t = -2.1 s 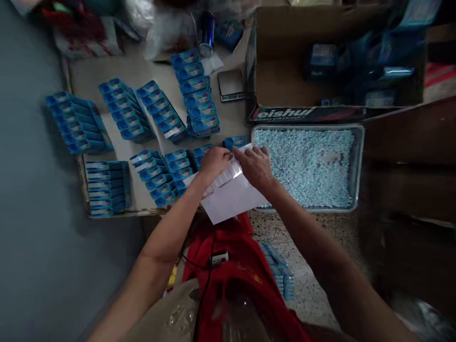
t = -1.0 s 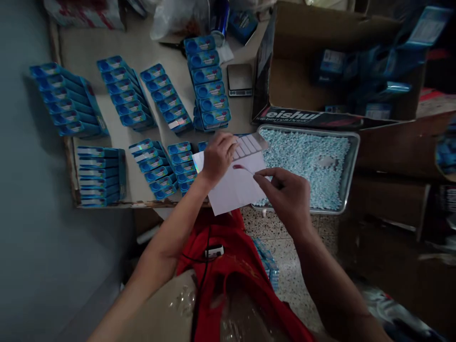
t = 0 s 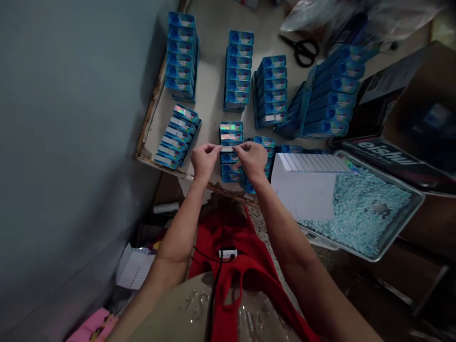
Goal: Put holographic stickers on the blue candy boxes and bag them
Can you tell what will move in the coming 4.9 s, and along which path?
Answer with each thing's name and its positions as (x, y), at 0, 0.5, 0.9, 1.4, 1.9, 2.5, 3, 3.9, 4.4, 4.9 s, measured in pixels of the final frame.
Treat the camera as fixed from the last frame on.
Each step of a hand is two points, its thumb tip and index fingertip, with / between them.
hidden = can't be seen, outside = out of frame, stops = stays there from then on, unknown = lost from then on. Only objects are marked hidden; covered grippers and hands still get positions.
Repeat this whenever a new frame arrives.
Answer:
mostly used white sticker sheet: (305, 186) (305, 186) (305, 186) (305, 186) (305, 186) (305, 186) (298, 179) (289, 187) (287, 188) (303, 181)
holographic sticker strip: hidden hidden hidden (236, 161) (228, 160) (227, 155) hidden hidden hidden hidden
left hand: (221, 146)/(220, 151) (221, 145)/(220, 149) (222, 144)/(219, 147) (233, 164)/(229, 162) (221, 158)/(220, 162) (225, 152)/(221, 156) (292, 140)/(286, 139) (334, 163)/(333, 165) (330, 164)/(327, 166) (351, 154)/(342, 155)
right hand: (235, 145)/(235, 151) (233, 145)/(235, 149) (234, 144)/(240, 147) (235, 138)/(242, 149) (234, 155)/(242, 153) (237, 150)/(239, 148) (330, 163)/(319, 172) (355, 169)/(349, 158) (344, 176)/(335, 173) (371, 197)/(365, 201)

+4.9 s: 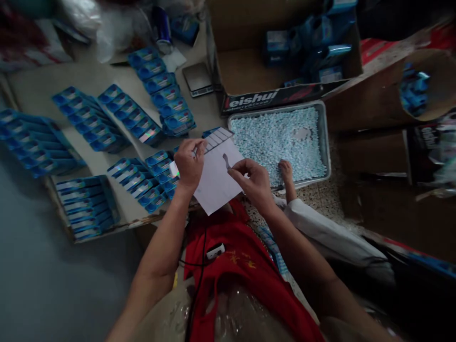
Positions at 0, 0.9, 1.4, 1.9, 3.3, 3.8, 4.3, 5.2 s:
mostly used white sticker sheet: (215, 172) (216, 177) (216, 177) (216, 177) (213, 222) hidden hidden hidden
holographic sticker strip: (227, 161) (148, 213) (149, 209) (150, 201) hidden hidden hidden hidden
left hand: (204, 142)/(206, 144) (141, 217)/(143, 217) (140, 211)/(143, 213) (150, 201)/(150, 200) (197, 274)/(196, 254) unknown
right hand: (230, 170)/(233, 174) (154, 208)/(159, 209) (153, 201)/(159, 202) (152, 196)/(155, 191) unknown

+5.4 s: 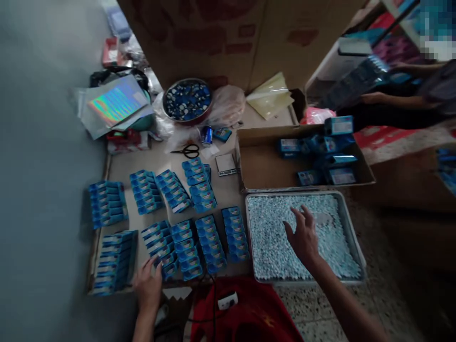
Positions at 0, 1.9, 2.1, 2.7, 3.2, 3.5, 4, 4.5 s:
full holographic sticker sheet: (118, 101) (124, 110) (127, 133) (141, 239) (192, 236) (213, 236) (240, 245) (249, 244)
right hand: (285, 222)/(290, 211) (128, 119)/(127, 123) unknown

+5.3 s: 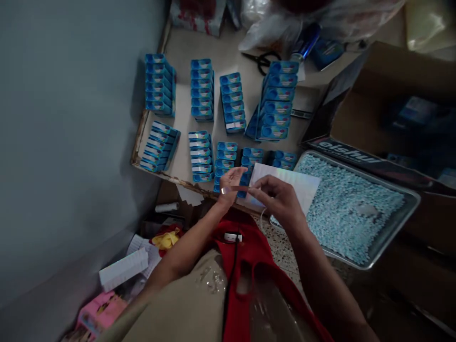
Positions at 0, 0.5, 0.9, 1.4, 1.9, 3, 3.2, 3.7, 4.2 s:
row of blue candy boxes: (201, 157) (201, 157) (201, 157) (201, 157) (206, 157) (185, 136) stops
holographic sticker strip: (237, 189) (211, 189) (196, 188) (200, 181) (203, 181) (173, 156) stops
holographic sticker strip: (262, 217) (220, 209) (199, 205) hidden hidden (209, 169) (215, 161) (220, 147) (225, 144)
left hand: (243, 166)/(247, 169) (181, 179)/(183, 181) (191, 186)/(192, 187) (193, 179)/(193, 180) (201, 182)/(203, 185) (204, 167)/(203, 169) (210, 158)/(209, 160) (216, 144)/(214, 146) (221, 140)/(219, 142)
right hand: (248, 190)/(253, 194) (208, 181)/(218, 184) (193, 187)/(202, 189) (205, 179)/(209, 182) (208, 178)/(213, 173) (209, 164)/(219, 158) (218, 160)/(229, 153) (228, 145)/(235, 141) (230, 141)/(234, 138)

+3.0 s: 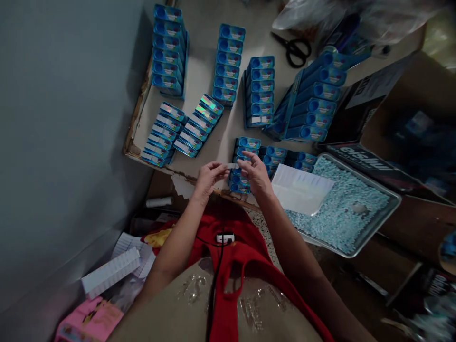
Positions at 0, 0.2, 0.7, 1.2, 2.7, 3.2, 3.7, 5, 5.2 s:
holographic sticker strip: (232, 166) (238, 157) (243, 142) (244, 138) (250, 138) stops
holographic sticker strip: hidden hidden hidden hidden (312, 188) (272, 173) (243, 152) (248, 147) (248, 147)
holographic sticker strip: hidden hidden hidden hidden hidden (280, 192) hidden (242, 162) (240, 161)
left hand: (228, 164)/(223, 166) (234, 154)/(230, 155) (239, 137)/(236, 140) (240, 133)/(235, 135) (304, 161)/(299, 158) (270, 171)/(260, 172) (238, 148)/(234, 150) (238, 160)/(232, 164) (235, 158)/(231, 163)
right hand: (237, 161)/(241, 154) (244, 156)/(253, 149) (251, 140)/(259, 136) (251, 136)/(255, 133) (319, 195)/(314, 197) (279, 174)/(276, 178) (250, 150)/(249, 155) (252, 160)/(259, 159) (250, 160)/(256, 158)

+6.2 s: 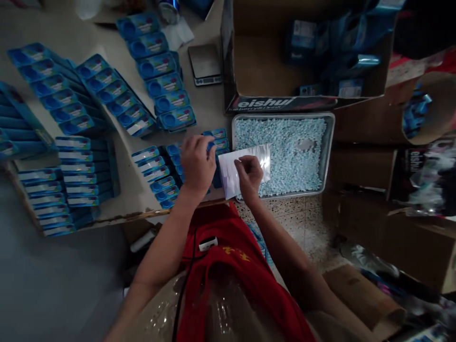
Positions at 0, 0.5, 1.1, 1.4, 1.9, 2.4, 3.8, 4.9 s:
full holographic sticker sheet: (244, 170) (244, 171) (226, 172) (223, 175) (231, 162) (229, 167) stops
holographic sticker strip: hidden hidden hidden hidden (226, 175) (196, 195) (160, 193) (156, 197)
left hand: (218, 146)/(219, 142) (247, 152)/(247, 155) (222, 153)/(226, 156) (219, 155)/(223, 158) (218, 144)/(221, 144) (192, 195)/(191, 193) (147, 204)/(145, 204) (154, 215)/(159, 214)
right hand: (237, 161)/(238, 162) (255, 154)/(246, 145) (235, 167)/(233, 158) (228, 162)/(224, 155) (234, 178)/(238, 181) (197, 198)/(207, 198) (165, 189)/(173, 187) (163, 216)/(175, 203)

